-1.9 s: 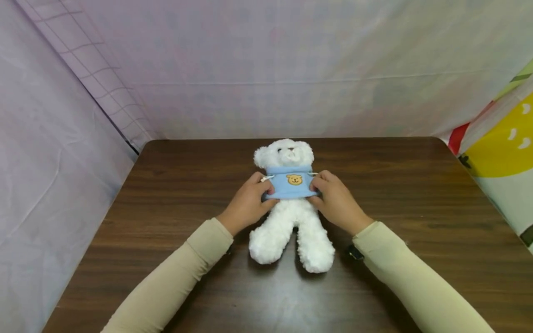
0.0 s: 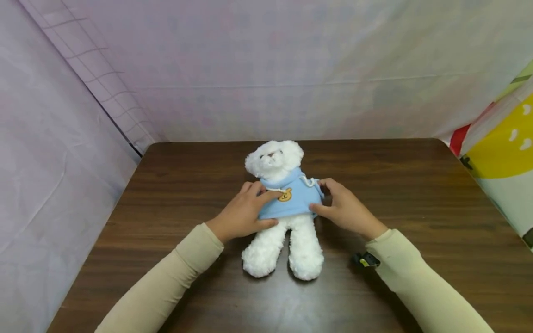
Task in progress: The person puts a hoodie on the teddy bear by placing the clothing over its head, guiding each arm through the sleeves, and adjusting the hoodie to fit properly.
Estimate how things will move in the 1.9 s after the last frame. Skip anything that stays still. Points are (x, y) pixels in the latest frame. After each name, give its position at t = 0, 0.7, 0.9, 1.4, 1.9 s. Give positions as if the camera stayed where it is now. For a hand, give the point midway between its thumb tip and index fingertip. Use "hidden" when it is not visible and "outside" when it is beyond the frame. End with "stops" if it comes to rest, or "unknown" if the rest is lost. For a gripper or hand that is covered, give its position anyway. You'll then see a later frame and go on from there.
left hand: (288, 207) (291, 207) (291, 208) (292, 208) (302, 206)

